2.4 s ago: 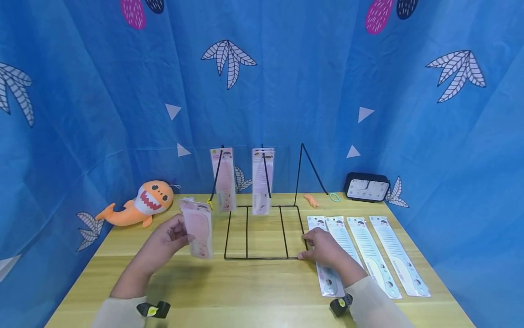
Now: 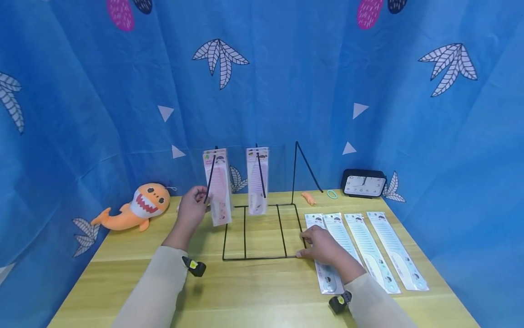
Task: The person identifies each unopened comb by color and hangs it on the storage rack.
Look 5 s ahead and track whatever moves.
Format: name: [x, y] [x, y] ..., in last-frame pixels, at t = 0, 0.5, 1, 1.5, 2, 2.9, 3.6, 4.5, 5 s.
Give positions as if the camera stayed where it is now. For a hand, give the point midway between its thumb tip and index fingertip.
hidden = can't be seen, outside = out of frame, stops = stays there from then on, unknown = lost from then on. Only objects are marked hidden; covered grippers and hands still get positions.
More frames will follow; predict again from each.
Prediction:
left hand: [213, 192] [216, 191] [214, 196] [223, 228] [232, 244] stops
right hand: [300, 242] [299, 242] [299, 242] [299, 242] [299, 242] [299, 242] [299, 242] [361, 219] [393, 237]

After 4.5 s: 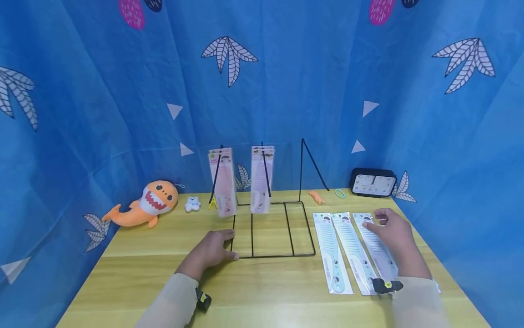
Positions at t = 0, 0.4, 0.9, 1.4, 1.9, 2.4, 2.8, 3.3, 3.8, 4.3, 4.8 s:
light blue comb in packaging: [402, 247] [400, 245] [399, 242] [406, 224] [382, 191] [348, 210] [326, 226] [323, 226] [316, 214] [310, 192] [305, 185]
right hand: [370, 218] [402, 237] [406, 243] [417, 221] [391, 191] [356, 214] [338, 225] [335, 224] [328, 210] [319, 186] [313, 180]

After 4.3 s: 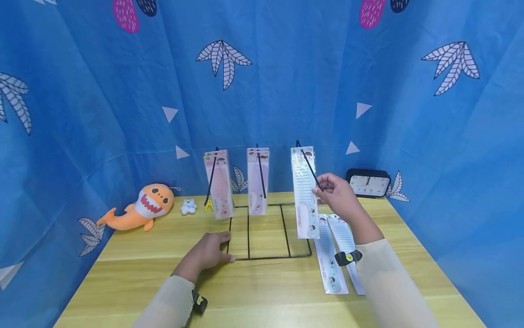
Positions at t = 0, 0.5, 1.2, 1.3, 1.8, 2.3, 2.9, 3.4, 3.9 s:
light blue comb in packaging: [305, 192] [299, 186] [295, 174] stops
light blue comb in packaging: [371, 252] [371, 252] [371, 252] [371, 252] [371, 252] [371, 252] [371, 250] [374, 248] [379, 225]
right hand: [315, 186] [309, 181] [302, 174] [303, 174] [306, 174] [345, 212] [372, 240] [380, 237] [390, 210]

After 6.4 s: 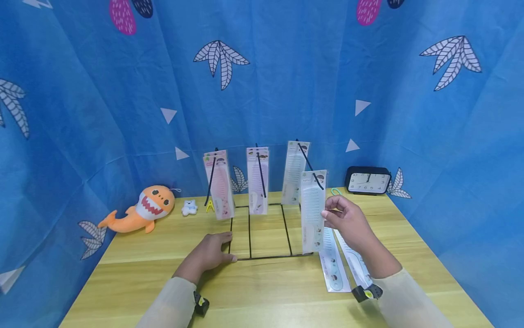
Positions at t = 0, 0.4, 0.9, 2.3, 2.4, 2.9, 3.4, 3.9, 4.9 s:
light blue comb in packaging: [313, 211] [306, 197] [300, 183] [295, 176] stops
light blue comb in packaging: [353, 256] [353, 256] [353, 256] [353, 256] [353, 256] [354, 250] [360, 250] [369, 246] [358, 198]
right hand: [324, 208] [316, 194] [310, 180] [312, 183] [316, 190] [353, 236] [357, 241] [370, 235] [369, 196]

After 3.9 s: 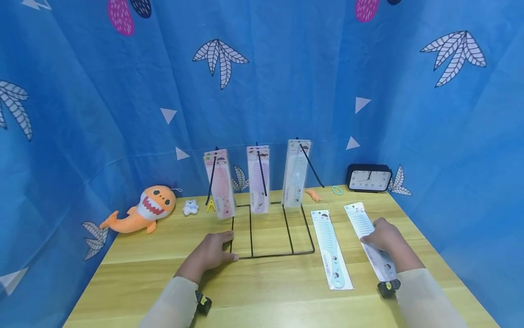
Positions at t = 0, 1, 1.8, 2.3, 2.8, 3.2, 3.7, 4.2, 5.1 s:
light blue comb in packaging: [370, 242] [360, 194] [332, 212] [332, 218] [323, 223] [320, 223] [312, 207] [303, 189] [301, 180]
right hand: [371, 231] [369, 193] [344, 212] [345, 216] [334, 220] [332, 218] [324, 200] [313, 184] [312, 178]

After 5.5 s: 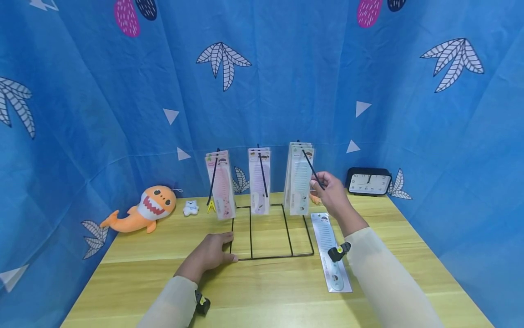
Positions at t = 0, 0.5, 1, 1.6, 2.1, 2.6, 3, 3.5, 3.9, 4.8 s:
light blue comb in packaging: [330, 251] [330, 251] [331, 252] [339, 254] [342, 254] [351, 250] [356, 240] [352, 227] [347, 217] [326, 224]
right hand: [312, 180] [315, 203] [332, 243] [341, 247] [347, 249] [356, 244] [363, 236] [362, 228] [357, 224] [335, 229]

